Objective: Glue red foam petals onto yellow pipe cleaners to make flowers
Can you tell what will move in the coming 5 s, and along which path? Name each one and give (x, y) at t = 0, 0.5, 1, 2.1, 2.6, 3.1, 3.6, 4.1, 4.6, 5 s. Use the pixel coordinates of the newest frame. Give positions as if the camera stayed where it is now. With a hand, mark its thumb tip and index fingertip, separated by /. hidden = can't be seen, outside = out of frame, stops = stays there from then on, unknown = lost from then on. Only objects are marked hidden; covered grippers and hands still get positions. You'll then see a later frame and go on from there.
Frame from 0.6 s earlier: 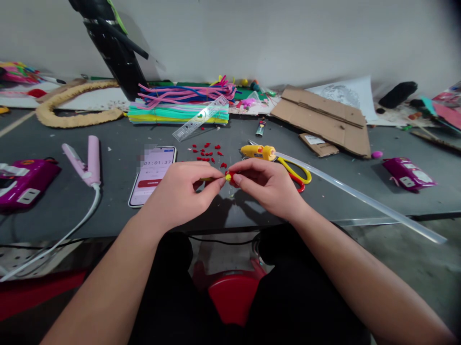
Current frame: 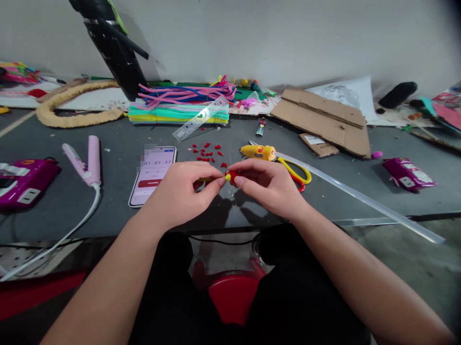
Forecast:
yellow pipe cleaner flower with red petals: (229, 177) (230, 179) (230, 180) (230, 176) (229, 176) (227, 174) (227, 174) (222, 170) (218, 163) (216, 163)
left hand: (212, 184)/(213, 190) (215, 186)/(215, 193) (215, 186)/(215, 193) (209, 184)/(217, 189) (212, 185)/(215, 187) (209, 182)/(212, 184) (210, 184)/(212, 184) (206, 177)/(201, 191) (199, 171)/(195, 188) (201, 171)/(199, 176)
right hand: (225, 184)/(218, 175) (225, 183)/(218, 176) (223, 181)/(218, 178) (224, 176)/(218, 172) (224, 180)/(220, 174) (226, 177)/(218, 169) (222, 183)/(217, 173) (223, 184)/(215, 167) (229, 186)/(250, 203) (250, 185)/(279, 195)

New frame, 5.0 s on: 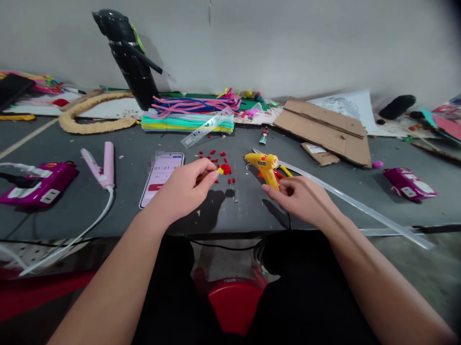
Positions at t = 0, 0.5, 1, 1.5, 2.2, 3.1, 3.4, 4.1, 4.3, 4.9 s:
yellow pipe cleaner flower with red petals: (222, 171) (222, 169) (216, 164) (216, 165) (218, 165) (218, 166) (218, 166) (217, 166) (210, 160) (207, 159)
yellow hot glue gun with glue stick: (264, 163) (260, 160) (265, 173) (259, 177) (258, 177) (259, 176) (259, 176) (258, 178) (256, 179) (262, 160)
left hand: (208, 178)/(206, 182) (206, 175)/(205, 182) (203, 172)/(202, 178) (203, 173)/(203, 178) (203, 175)/(204, 180) (206, 175)/(203, 183) (205, 174)/(204, 182) (203, 172)/(200, 185) (192, 168)/(195, 177) (190, 166)/(194, 176)
right hand: (254, 191)/(281, 202) (246, 178)/(251, 180) (236, 185)/(243, 198) (230, 190)/(234, 196) (231, 189)/(233, 195) (231, 189)/(231, 192) (231, 190)/(231, 194) (232, 192)/(232, 197) (231, 191)/(236, 198) (239, 176)/(252, 177)

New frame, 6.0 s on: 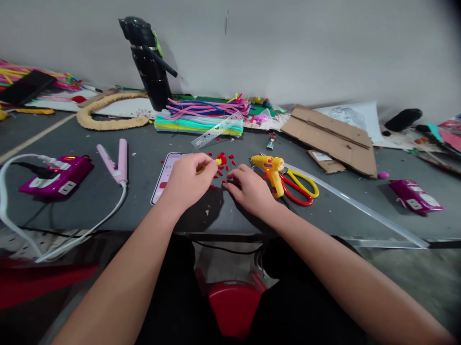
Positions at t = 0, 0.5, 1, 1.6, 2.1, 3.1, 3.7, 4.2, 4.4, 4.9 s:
yellow pipe cleaner flower with red petals: (220, 161) (224, 164) (229, 166) (236, 164) (239, 163) (237, 177) stops
small red foam petal: hidden hidden (232, 178) (234, 178) (240, 178) stops
left hand: (206, 168)/(206, 176) (209, 169)/(207, 179) (222, 178)/(210, 189) (226, 176)/(217, 187) (230, 177)/(216, 188) (223, 184)/(221, 189) stops
right hand: (215, 186)/(216, 183) (215, 183)/(215, 184) (224, 184)/(223, 188) (227, 180)/(227, 184) (230, 180)/(233, 187) (243, 177)/(235, 180) (237, 180)/(233, 184) (239, 179)/(235, 182) (240, 178)/(236, 182) (236, 180)/(234, 185)

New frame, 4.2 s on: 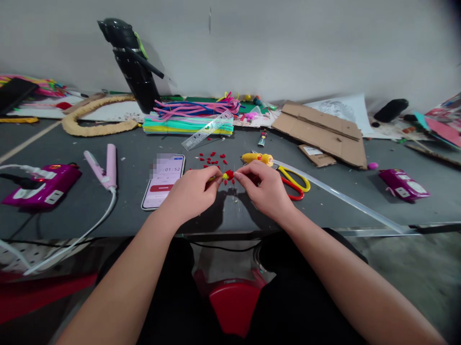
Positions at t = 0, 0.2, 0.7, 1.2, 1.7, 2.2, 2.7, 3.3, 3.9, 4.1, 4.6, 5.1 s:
yellow pipe cleaner flower with red petals: (226, 176) (225, 176) (226, 177) (227, 178) (226, 176) (225, 174) (224, 175) (209, 168) (207, 167) (208, 166) (215, 160) (224, 162)
small red foam petal: (233, 182) (233, 182) (233, 182) (233, 182) (233, 182) hidden hidden hidden hidden hidden (226, 168) (229, 174)
left hand: (210, 184)/(211, 187) (210, 184)/(210, 187) (211, 186)/(212, 189) (212, 186)/(214, 189) (210, 183)/(212, 186) (212, 179)/(212, 185) (213, 180)/(213, 185) (193, 175)/(191, 183) (192, 175)/(188, 184) (192, 175)/(189, 184) (205, 172)/(201, 179) (222, 178)/(217, 181)
right hand: (227, 177)/(224, 181) (228, 177)/(225, 180) (225, 179)/(223, 183) (225, 178)/(224, 183) (231, 178)/(221, 171) (225, 184)/(214, 174) (224, 189)/(212, 176) (217, 178)/(215, 181) (218, 177)/(216, 178) (221, 180)/(216, 180) (218, 176)/(215, 174) (218, 178)/(222, 174)

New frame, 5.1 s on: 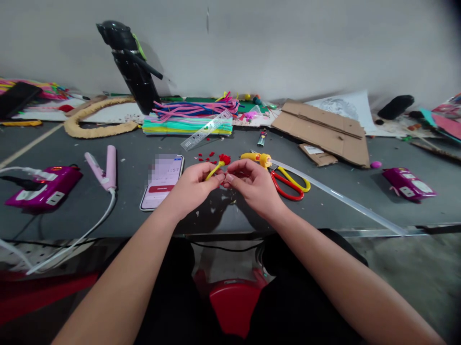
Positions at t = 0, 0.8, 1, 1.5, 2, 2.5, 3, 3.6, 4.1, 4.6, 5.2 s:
yellow pipe cleaner flower with red petals: (221, 163) (221, 161) (221, 160) (223, 162) (226, 167) (213, 160) (216, 161) (219, 165) (224, 173) stops
left hand: (219, 179)/(215, 182) (220, 174)/(213, 184) (220, 175)/(215, 182) (220, 176)/(215, 183) (219, 179)/(215, 184) (208, 173)/(203, 179) (212, 175)/(208, 181) (213, 175)/(211, 178) (214, 179)/(210, 190) stops
right hand: (214, 179)/(219, 174) (217, 179)/(216, 177) (220, 176)/(216, 174) (219, 174)/(219, 179) (218, 180)/(219, 182) (217, 176)/(221, 191) (214, 182)/(212, 177) (221, 176)/(221, 182) (224, 173)/(223, 176) (222, 174)/(223, 177) (222, 174)/(225, 180)

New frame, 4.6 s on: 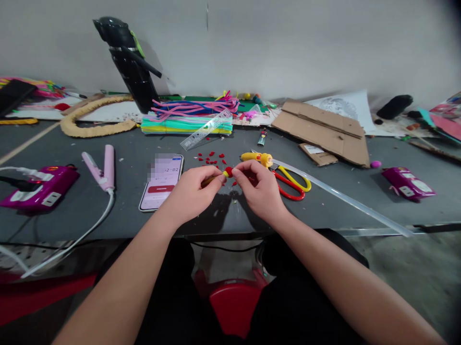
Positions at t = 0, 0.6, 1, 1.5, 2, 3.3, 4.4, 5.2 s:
yellow pipe cleaner flower with red petals: (226, 173) (225, 173) (225, 174) (226, 175) (226, 175) (226, 176) (228, 181) (228, 185)
left hand: (215, 181)/(211, 193) (215, 181)/(210, 192) (213, 181)/(210, 191) (214, 183)/(215, 188) (213, 184)/(213, 187) (214, 184)/(215, 185) (217, 189)/(217, 191) (215, 192)/(218, 196)
right hand: (223, 174)/(223, 177) (223, 174)/(226, 180) (222, 174)/(227, 178) (223, 174)/(219, 175) (224, 177)/(218, 167) (223, 193)/(226, 157) (224, 195)/(218, 183) (227, 195)/(219, 188)

